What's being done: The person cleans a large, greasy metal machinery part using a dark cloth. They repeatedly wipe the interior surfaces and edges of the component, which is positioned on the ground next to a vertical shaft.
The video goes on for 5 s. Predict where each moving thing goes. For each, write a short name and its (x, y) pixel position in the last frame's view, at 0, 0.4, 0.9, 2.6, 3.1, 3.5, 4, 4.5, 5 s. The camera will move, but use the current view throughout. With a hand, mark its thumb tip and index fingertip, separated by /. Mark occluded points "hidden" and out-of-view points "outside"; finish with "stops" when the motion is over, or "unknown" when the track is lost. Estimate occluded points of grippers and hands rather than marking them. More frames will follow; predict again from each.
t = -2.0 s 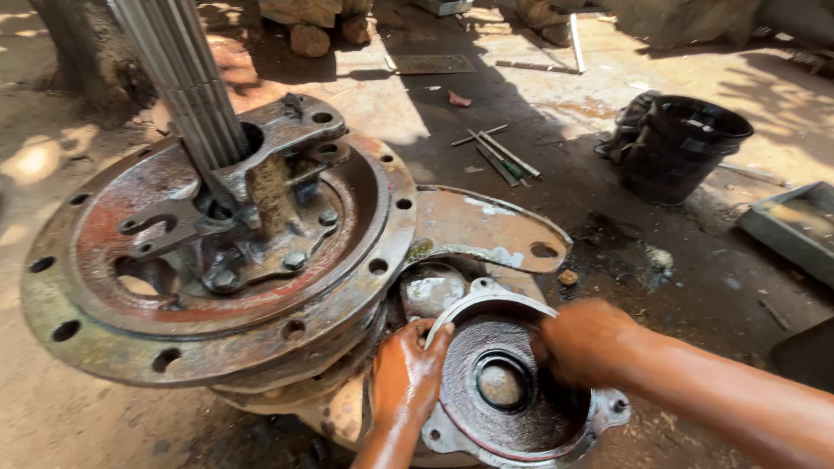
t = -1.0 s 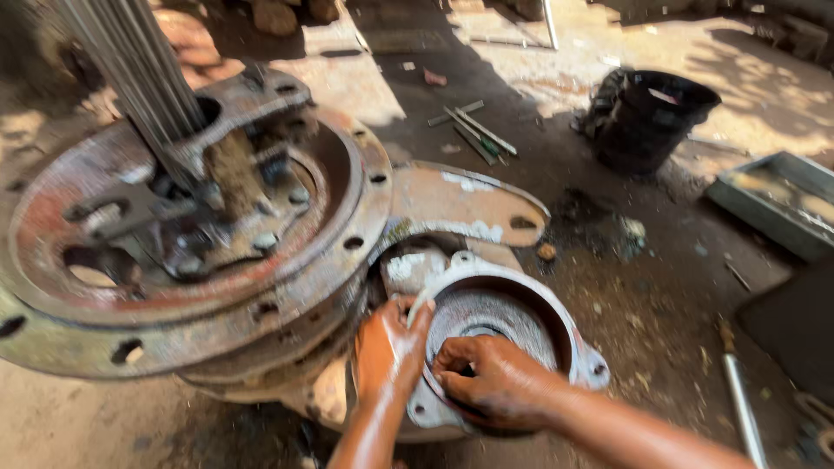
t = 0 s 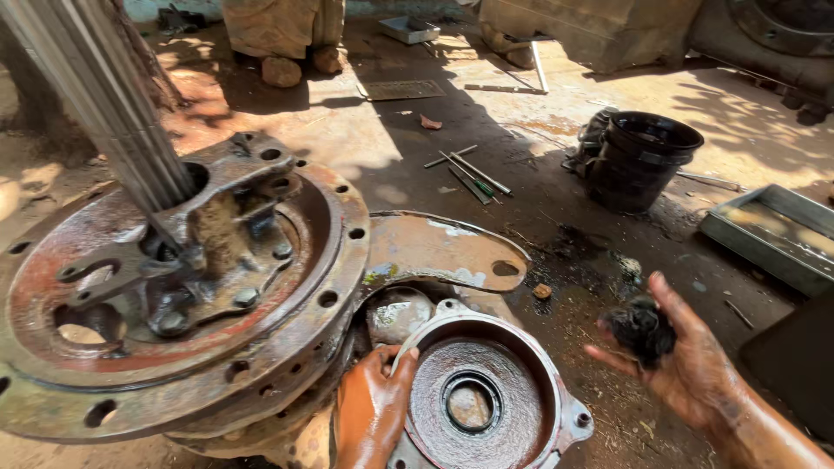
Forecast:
round metal housing cover: (474, 396) (472, 393) (471, 405) hidden (454, 410) (469, 417) (472, 400) (474, 391) (472, 389)
dark greasy cloth: (640, 330) (614, 384) (638, 426) hidden (576, 300) (435, 381) (497, 365) (537, 352) (502, 288)
right hand: (664, 290)/(637, 308) (614, 332)/(601, 355) (623, 364)/(622, 393) outside (579, 302)/(571, 285) (447, 391)/(437, 364) (492, 382)/(488, 366) (533, 344)/(539, 331) (506, 311)/(501, 299)

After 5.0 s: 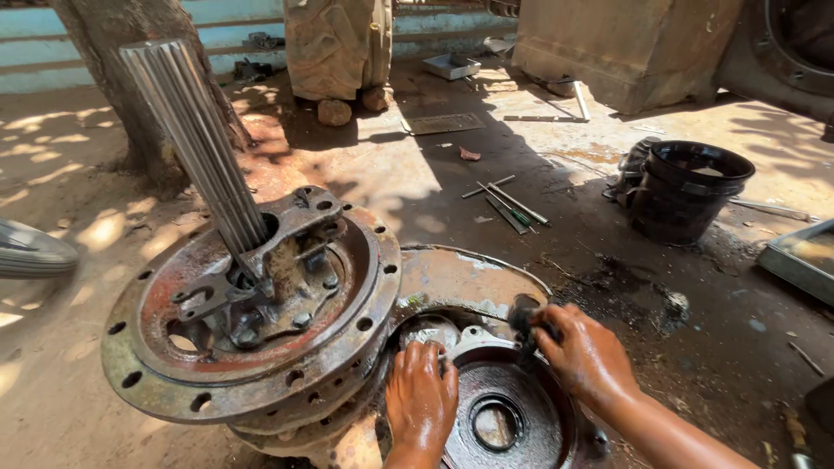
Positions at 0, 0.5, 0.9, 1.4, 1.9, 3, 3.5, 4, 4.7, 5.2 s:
dark greasy cloth: (526, 319) (471, 332) (420, 359) (551, 331) hidden (516, 348) (524, 348) (507, 342) (500, 339) (494, 359)
left hand: (449, 364)/(438, 354) (426, 409)/(395, 366) (440, 407)/(410, 363) (540, 319)/(548, 328) (551, 305)/(541, 279) (460, 351)/(453, 339) (461, 344)/(451, 337) (465, 346)/(456, 338) (468, 347)/(462, 338) (436, 324)/(442, 320)
right hand: (529, 341)/(526, 330) (477, 335)/(477, 322) (434, 355)/(421, 345) (595, 311)/(572, 295) (564, 327)/(547, 327) (505, 351)/(495, 330) (515, 350)/(513, 334) (500, 346)/(500, 335) (503, 346)/(500, 324) (494, 348)/(486, 327)

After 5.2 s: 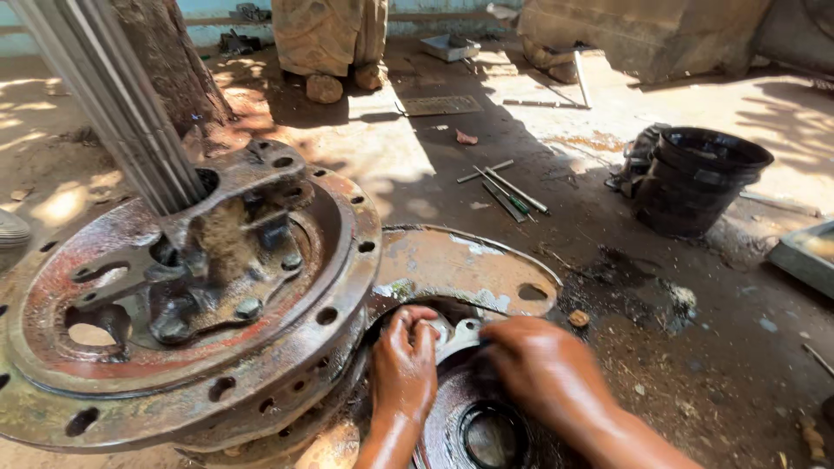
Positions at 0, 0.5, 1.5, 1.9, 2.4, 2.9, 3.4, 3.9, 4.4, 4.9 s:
round metal housing cover: (493, 419) (486, 420) (482, 419) (485, 416) (473, 425) (475, 427) (477, 428) (476, 433) (494, 449) (490, 433)
dark greasy cloth: (489, 365) (499, 363) (489, 363) (525, 378) (510, 378) (507, 372) (507, 372) (506, 374) (495, 369) (496, 348)
left hand: (421, 321)/(429, 316) (416, 317)/(425, 318) (426, 320)/(427, 329) (463, 352)/(460, 338) (457, 357)/(450, 343) (450, 362)/(442, 345) (450, 361)/(444, 343) (452, 363)/(438, 347) (455, 366)/(438, 356) (454, 352)/(436, 346)
right hand: (488, 352)/(480, 326) (493, 341)/(496, 339) (508, 345)/(495, 326) (544, 352)/(544, 347) (525, 354)/(526, 345) (523, 347)/(525, 341) (522, 348)/(522, 345) (520, 347)/(522, 335) (491, 353)/(478, 335) (475, 354)/(476, 334)

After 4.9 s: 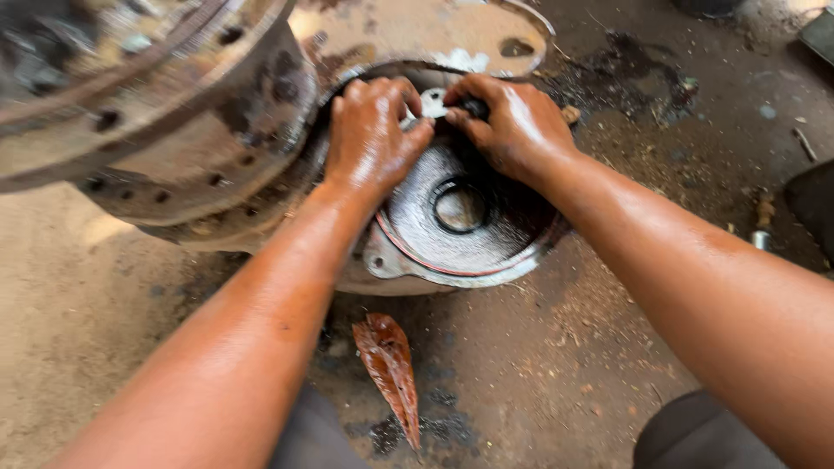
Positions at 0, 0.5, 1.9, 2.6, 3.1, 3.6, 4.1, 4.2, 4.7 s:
round metal housing cover: (464, 201) (466, 200) (464, 192) (457, 209) (456, 203) (458, 214) (462, 212) (465, 211) (456, 220)
dark greasy cloth: (474, 111) (477, 110) (500, 108) (509, 123) (449, 149) (445, 146) (451, 149) (435, 152) (464, 157)
left hand: (429, 120)/(408, 112) (420, 118)/(415, 114) (408, 152)/(397, 131) (412, 139)/(414, 112) (419, 143)/(416, 115) (421, 139)/(407, 125) (426, 138)/(408, 129) (425, 139)/(407, 128) (437, 137)/(420, 122)
right hand: (450, 116)/(454, 98) (448, 118)/(452, 97) (480, 111)/(491, 98) (497, 51)/(503, 41) (446, 120)/(457, 109) (446, 115)/(447, 105) (457, 119)/(456, 107) (438, 122)/(434, 108) (486, 140)/(501, 124)

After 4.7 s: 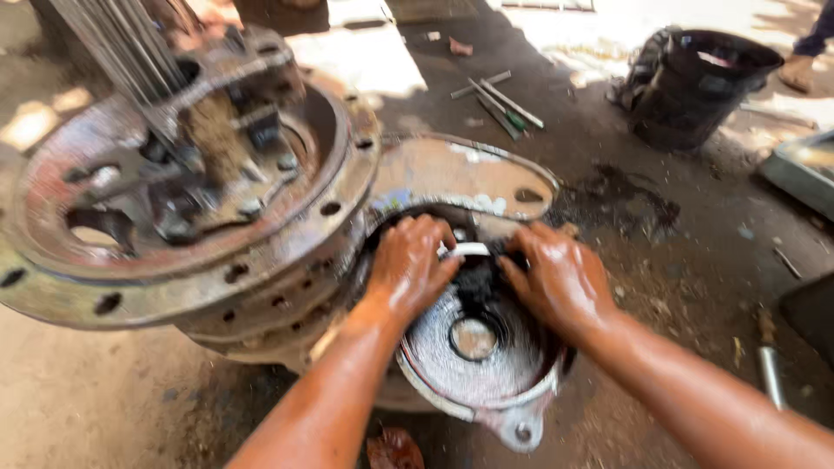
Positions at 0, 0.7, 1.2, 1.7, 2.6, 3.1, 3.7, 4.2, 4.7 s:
round metal housing cover: (476, 335) (476, 315) (477, 319) (478, 327) (477, 325) (469, 319) (470, 325) stops
dark greasy cloth: (482, 278) (491, 268) (492, 271) (489, 281) (514, 273) (504, 241) (491, 236) (491, 242) (491, 248)
left hand: (457, 259)/(442, 245) (440, 255)/(430, 241) (443, 258)/(433, 243) (457, 260)/(440, 233) (439, 265)/(427, 236) (439, 257)/(438, 245) (437, 244)/(438, 239) (447, 247)/(435, 241) (451, 256)/(441, 234)
right hand: (502, 265)/(514, 250) (498, 246)/(495, 234) (506, 251)/(502, 241) (491, 251)/(508, 238) (538, 244)/(541, 240) (501, 237)/(511, 239) (487, 236)/(499, 241) (488, 239)/(501, 244) (472, 258)/(496, 227)

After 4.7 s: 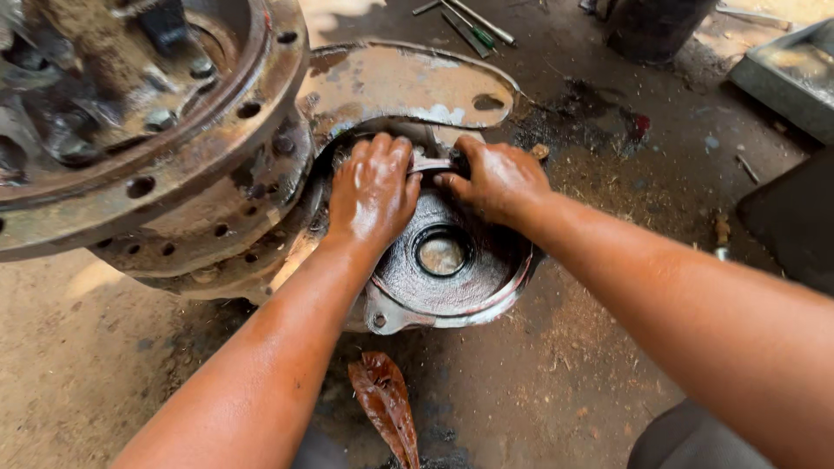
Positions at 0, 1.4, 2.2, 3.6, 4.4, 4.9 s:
left hand: (417, 173)/(404, 150) (416, 168)/(394, 159) (403, 173)/(388, 156) (416, 160)/(402, 159) (394, 172)/(384, 161) (386, 166)/(377, 160)
right hand: (439, 174)/(463, 140) (445, 180)/(469, 154) (430, 169)/(439, 138) (434, 173)/(456, 143) stops

